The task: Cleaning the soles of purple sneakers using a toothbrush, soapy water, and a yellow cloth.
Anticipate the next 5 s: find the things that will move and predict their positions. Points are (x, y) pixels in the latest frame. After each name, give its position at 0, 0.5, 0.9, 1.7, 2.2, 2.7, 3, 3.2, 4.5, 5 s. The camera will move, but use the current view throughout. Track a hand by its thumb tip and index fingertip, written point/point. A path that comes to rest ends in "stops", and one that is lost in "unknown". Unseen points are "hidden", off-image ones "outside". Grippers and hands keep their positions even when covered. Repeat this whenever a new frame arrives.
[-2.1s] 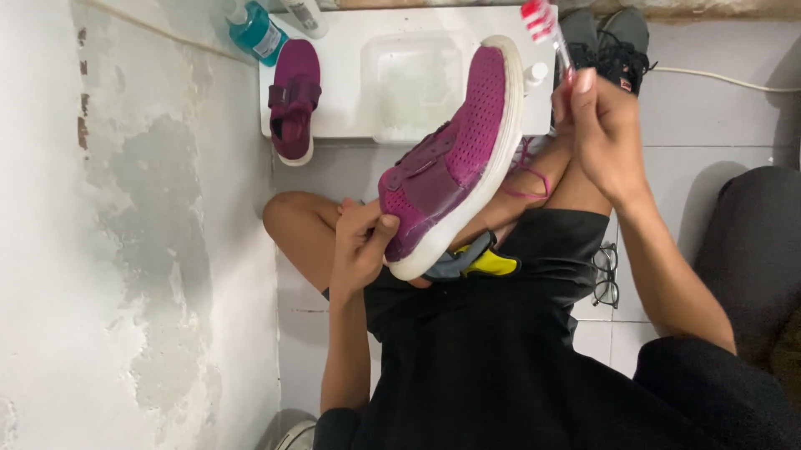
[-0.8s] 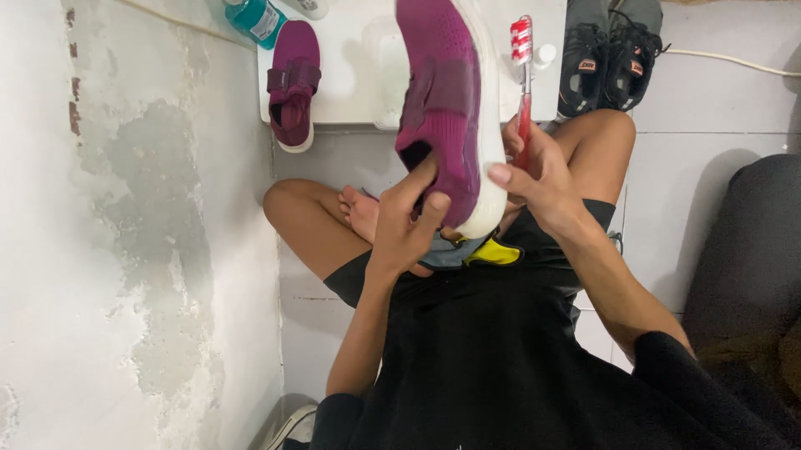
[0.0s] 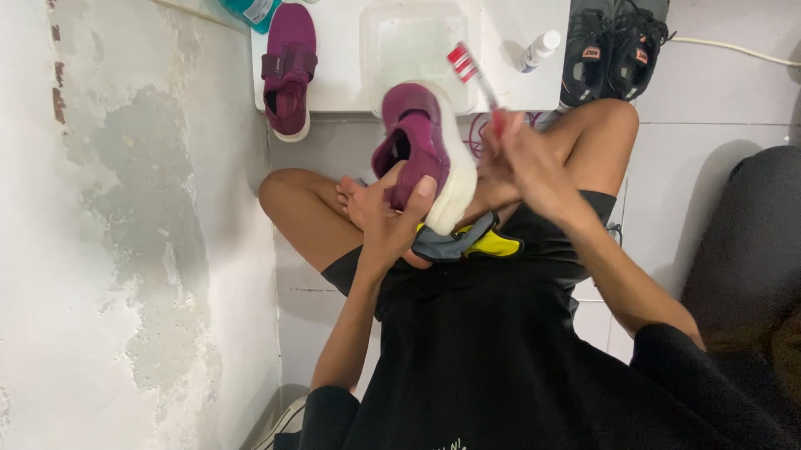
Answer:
purple sneaker with white sole: (425, 153) (401, 158) (398, 158) (401, 161) (402, 156) (394, 147) (414, 153) (430, 146) (361, 136) (360, 154)
red and clear toothbrush: (491, 100) (480, 178) (490, 165) (480, 183) (481, 183) (491, 153) (503, 166) (504, 149) (462, 85) (415, 68)
left hand: (429, 177)/(429, 202) (391, 157)/(393, 198) (394, 156)/(389, 205) (388, 160)/(380, 210) (388, 160)/(378, 216) (386, 135)/(404, 169) (385, 134)/(415, 166) (423, 131)/(444, 149) (334, 119)/(359, 116) (314, 134)/(348, 125)
right hand: (509, 121)/(483, 157) (490, 189)/(492, 197) (501, 172)/(501, 175) (494, 194)/(489, 198) (487, 196)/(491, 204) (510, 171)/(513, 162) (512, 173)/(519, 167) (513, 161)/(510, 157) (470, 97)/(484, 93) (422, 71)/(436, 71)

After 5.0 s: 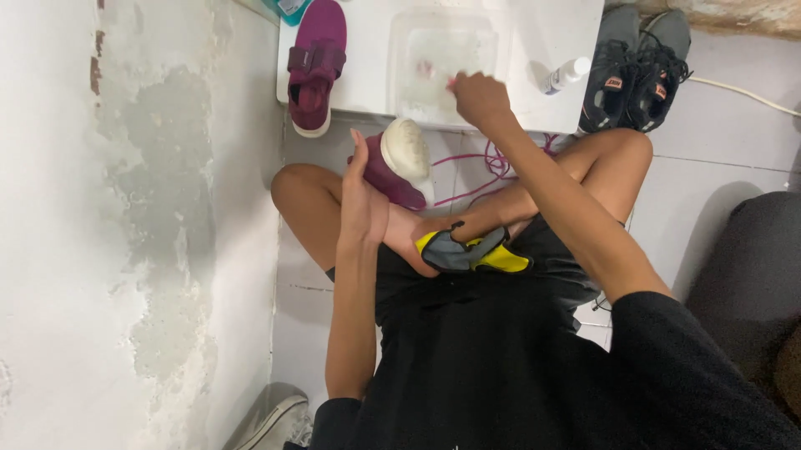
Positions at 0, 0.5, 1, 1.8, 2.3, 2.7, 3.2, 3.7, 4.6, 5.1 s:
purple sneaker with white sole: (396, 162) (397, 143) (388, 142) (431, 116) (449, 98) stops
red and clear toothbrush: (448, 82) (457, 108) (461, 85) (507, 39) (506, 87) (519, 83) (520, 87) (523, 88) (532, 92) (526, 95)
left hand: (354, 138)/(386, 133) (375, 101)/(387, 110) (352, 115)/(372, 120) (414, 83)/(426, 109) (439, 57)/(455, 83) (440, 64)/(457, 78) (444, 61)/(447, 99) (447, 69)/(446, 105) (451, 64)/(457, 106) (444, 64)/(447, 102)
right hand: (454, 87)/(468, 88) (468, 114)/(478, 113) (462, 93)/(477, 96) (516, 47)/(523, 62) (519, 87)/(538, 109) (533, 89)/(538, 100) (530, 88)/(557, 111) (535, 88)/(572, 109) (552, 86)/(568, 102) (544, 97)/(564, 111)

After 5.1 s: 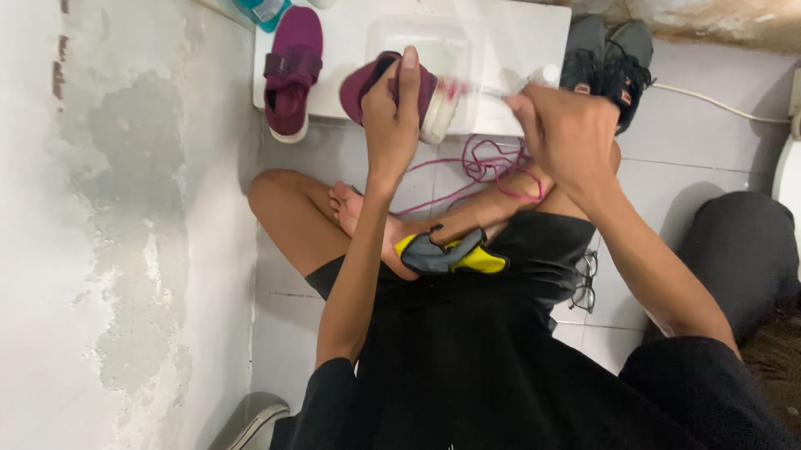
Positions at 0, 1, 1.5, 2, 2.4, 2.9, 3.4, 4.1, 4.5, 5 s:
purple sneaker with white sole: (419, 100) (443, 94) (428, 98) (432, 103) (433, 117) (440, 119) (443, 131) (435, 129) (441, 112) (431, 113)
red and clear toothbrush: (494, 94) (511, 113) (498, 142) (487, 154) (493, 136) (468, 193) (489, 141) (516, 132) (497, 159) (481, 151)
left hand: (409, 61)/(416, 100) (453, 102)/(447, 101) (416, 72)/(428, 85) (410, 72)/(430, 83) (405, 64)/(421, 100) (397, 60)/(426, 63) (405, 69)/(428, 96) (435, 115)/(431, 124) (462, 167)/(461, 153) (428, 139)/(439, 146)
right hand: (511, 95)/(531, 109) (516, 121)/(524, 125) (505, 143)/(521, 149) (505, 160)/(515, 159) (498, 148)/(522, 149) (475, 202)/(495, 186) (496, 146)/(523, 147) (541, 127)/(541, 164) (515, 154)/(479, 184) (459, 186)/(468, 187)

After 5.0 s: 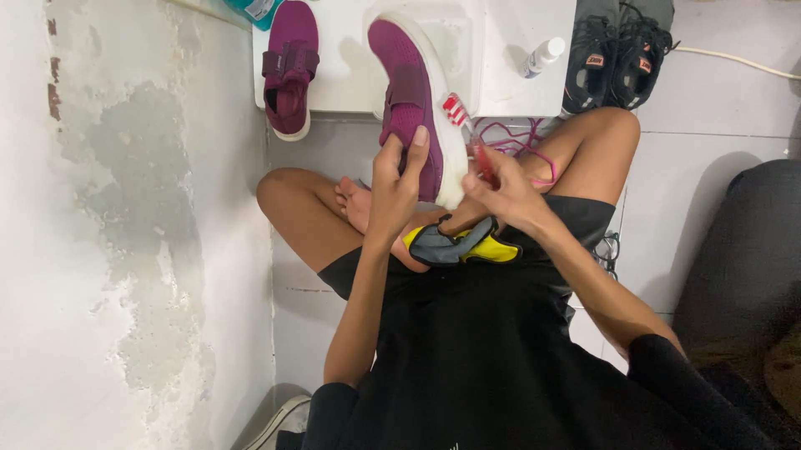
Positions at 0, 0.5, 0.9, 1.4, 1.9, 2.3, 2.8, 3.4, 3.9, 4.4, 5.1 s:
purple sneaker with white sole: (419, 110) (418, 115) (422, 110) (438, 107) (440, 117) (438, 111) (443, 120) (446, 116) (421, 112) (425, 109) (417, 91)
red and clear toothbrush: (476, 144) (486, 150) (471, 198) (474, 180) (505, 93) (478, 160) (489, 122) (474, 138) (491, 115) (487, 159) (477, 193)
left hand: (419, 137)/(431, 143) (401, 129)/(409, 173) (403, 118)/(409, 170) (404, 122)/(408, 160) (395, 126)/(399, 167) (360, 150)/(419, 143) (352, 156)/(430, 168) (374, 158)/(440, 136) (347, 168)/(426, 121) (348, 169)/(435, 127) (341, 153)/(400, 95)
right hand: (455, 182)/(465, 182) (508, 159)/(516, 164) (489, 203)/(509, 212) (487, 180)/(534, 219) (518, 98)/(533, 104) (473, 165)/(502, 168) (501, 139)/(521, 132) (491, 149)/(509, 139) (500, 119)/(522, 127) (497, 159)/(535, 178) (482, 193)/(525, 194)

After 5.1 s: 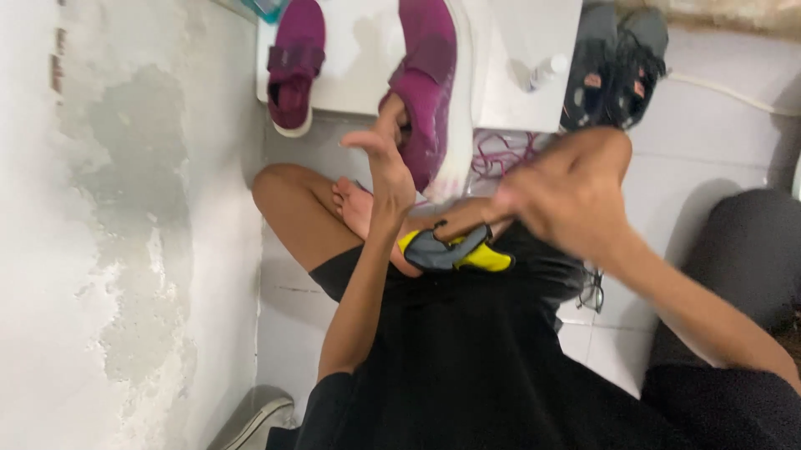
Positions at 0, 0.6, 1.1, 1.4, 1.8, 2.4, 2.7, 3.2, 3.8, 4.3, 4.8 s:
purple sneaker with white sole: (432, 94) (422, 102) (448, 122) (436, 152) (419, 155) (413, 158) (410, 156) (417, 158) (409, 154) (415, 153) (414, 145)
red and clear toothbrush: (486, 198) (547, 108) (517, 117) (536, 112) (502, 176) (510, 170) (513, 176) (513, 169) (501, 182) (509, 179) (525, 147)
left hand: (354, 148)/(413, 97) (375, 112)/(409, 72) (497, 178)/(463, 125) (469, 164)/(456, 160) (437, 137)/(432, 159) (440, 142)/(438, 157) (436, 134)/(437, 148) (434, 130)/(432, 159) (440, 125)/(432, 161) (436, 124)/(441, 136) (437, 112)/(435, 141)
right hand: (492, 197)/(532, 202) (559, 121)/(536, 144) (533, 134)/(498, 158) (536, 121)/(516, 157) (526, 176)/(536, 170) (529, 177)/(541, 173) (535, 182)/(539, 168) (536, 178)/(540, 174) (520, 183)/(545, 186) (535, 181)/(536, 174) (546, 165)/(555, 162)

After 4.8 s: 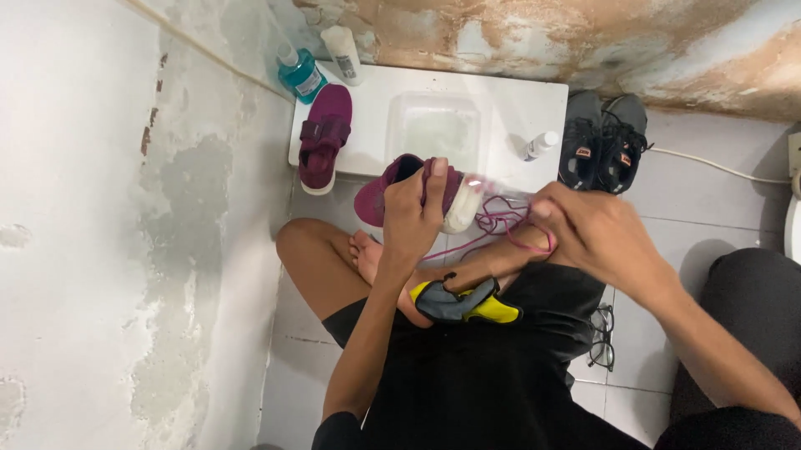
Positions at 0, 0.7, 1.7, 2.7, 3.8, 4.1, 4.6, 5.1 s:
red and clear toothbrush: (518, 196) (510, 199) (509, 196) (495, 225) (494, 223) (495, 216) (495, 212) (503, 210)
left hand: (443, 167)/(441, 191) (446, 166)/(446, 181) (443, 155)/(439, 192) (437, 147)/(440, 189) (437, 145)/(439, 189) (434, 143)/(438, 188) (438, 144)/(438, 189) (453, 148)/(452, 178)
right hand: (537, 212)/(546, 210) (538, 221)/(538, 208) (527, 209)/(546, 209) (509, 228)/(531, 230) (509, 223)/(529, 228) (509, 215)/(529, 216) (508, 216)/(528, 221) (515, 214)/(538, 219)

